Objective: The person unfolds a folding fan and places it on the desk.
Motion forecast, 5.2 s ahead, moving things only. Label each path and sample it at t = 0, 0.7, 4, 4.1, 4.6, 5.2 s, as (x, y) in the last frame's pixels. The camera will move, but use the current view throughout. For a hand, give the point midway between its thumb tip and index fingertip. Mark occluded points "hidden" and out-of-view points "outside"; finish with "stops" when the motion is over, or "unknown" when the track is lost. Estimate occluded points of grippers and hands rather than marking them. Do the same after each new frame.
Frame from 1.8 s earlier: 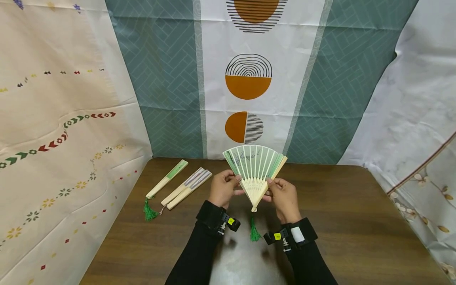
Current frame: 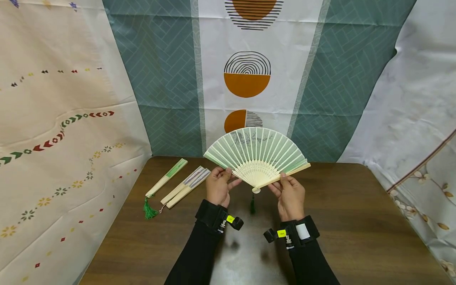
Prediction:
green folding fan with tassel: (256, 156) (260, 149) (350, 189) stops
white floral folding fan with charm: (189, 188) (189, 188) (189, 188) (189, 188) (189, 188) (200, 192)
left hand: (229, 169) (228, 168) (286, 174) (266, 170) (197, 187) (193, 191)
right hand: (278, 174) (285, 173) (341, 211) (317, 205) (221, 206) (220, 203)

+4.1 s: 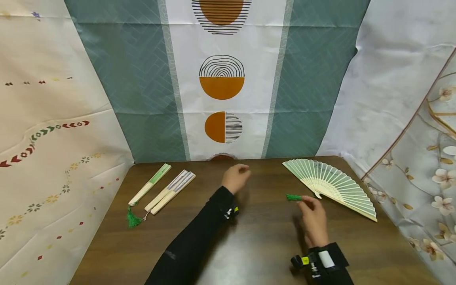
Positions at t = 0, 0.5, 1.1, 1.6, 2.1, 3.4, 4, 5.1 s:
white floral folding fan with charm: (174, 193) (174, 193) (181, 195) (185, 196) (226, 183) (231, 175) (231, 172) (233, 161)
left hand: (247, 169) (180, 191) (176, 196) (185, 197) (224, 177) (226, 177) (223, 174) (214, 168)
right hand: (296, 199) (204, 208) (202, 206) (205, 204) (224, 180) (234, 181) (237, 178) (249, 173)

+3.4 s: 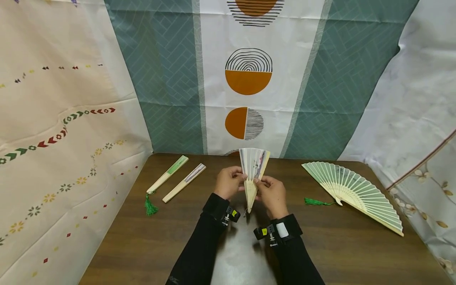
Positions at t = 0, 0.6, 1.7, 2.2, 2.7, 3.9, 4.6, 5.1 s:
white floral folding fan with charm: (252, 174) (253, 171) (255, 160) (256, 158) (256, 156) (262, 148) (274, 155) (299, 194)
left hand: (245, 175) (242, 172) (233, 165) (231, 164) (229, 163) (229, 162) (240, 164) (263, 184)
right hand: (253, 179) (256, 177) (269, 173) (272, 172) (275, 172) (285, 173) (298, 182) (320, 226)

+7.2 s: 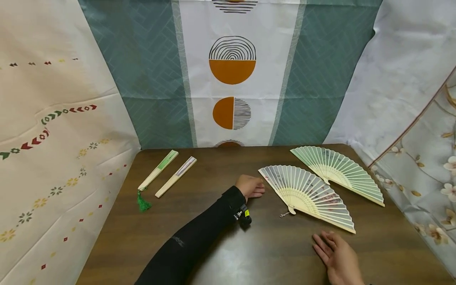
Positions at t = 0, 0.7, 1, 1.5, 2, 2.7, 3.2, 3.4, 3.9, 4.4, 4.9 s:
white floral folding fan: (177, 177) (177, 177) (181, 177) (188, 186) (189, 185) (213, 173) (228, 173) (229, 174) (231, 169) (233, 167) (234, 163)
left hand: (260, 181) (189, 169) (186, 179) (188, 183) (189, 184) (211, 164) (226, 165) (227, 165) (226, 166) (225, 164) (223, 162)
right hand: (326, 229) (222, 188) (213, 191) (213, 193) (213, 193) (223, 169) (225, 170) (226, 173) (230, 173) (235, 170) (241, 168)

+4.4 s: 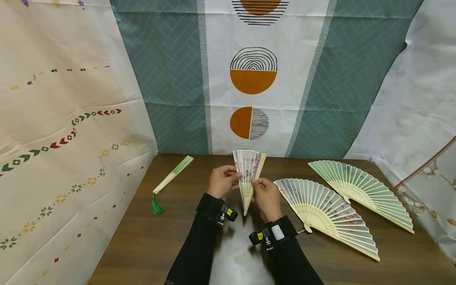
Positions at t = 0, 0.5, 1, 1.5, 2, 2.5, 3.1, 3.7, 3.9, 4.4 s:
white floral folding fan: (248, 177) (250, 173) (252, 170) (253, 167) (255, 164) (256, 162) (257, 160) (258, 157) stops
left hand: (239, 173) (237, 171) (236, 170) (234, 167) (233, 165) (232, 164) (231, 163) (228, 162) stops
right hand: (249, 180) (256, 178) (260, 177) (265, 174) (270, 174) (273, 174) (276, 173) stops

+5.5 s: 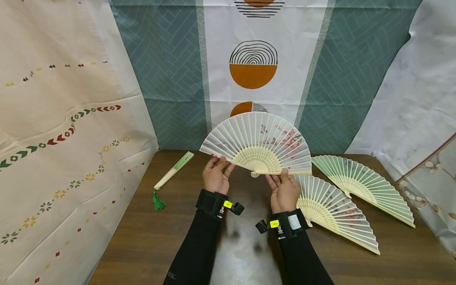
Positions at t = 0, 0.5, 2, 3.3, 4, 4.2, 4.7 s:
white floral folding fan: (257, 145) (257, 144) (257, 225) (265, 222) stops
green folding fan with tassel: (174, 170) (174, 170) (174, 170) (174, 170) (175, 169) (174, 173) (174, 183)
left hand: (221, 157) (221, 157) (214, 219) (216, 207) (176, 174) (171, 179) (172, 188)
right hand: (281, 167) (282, 168) (292, 261) unknown

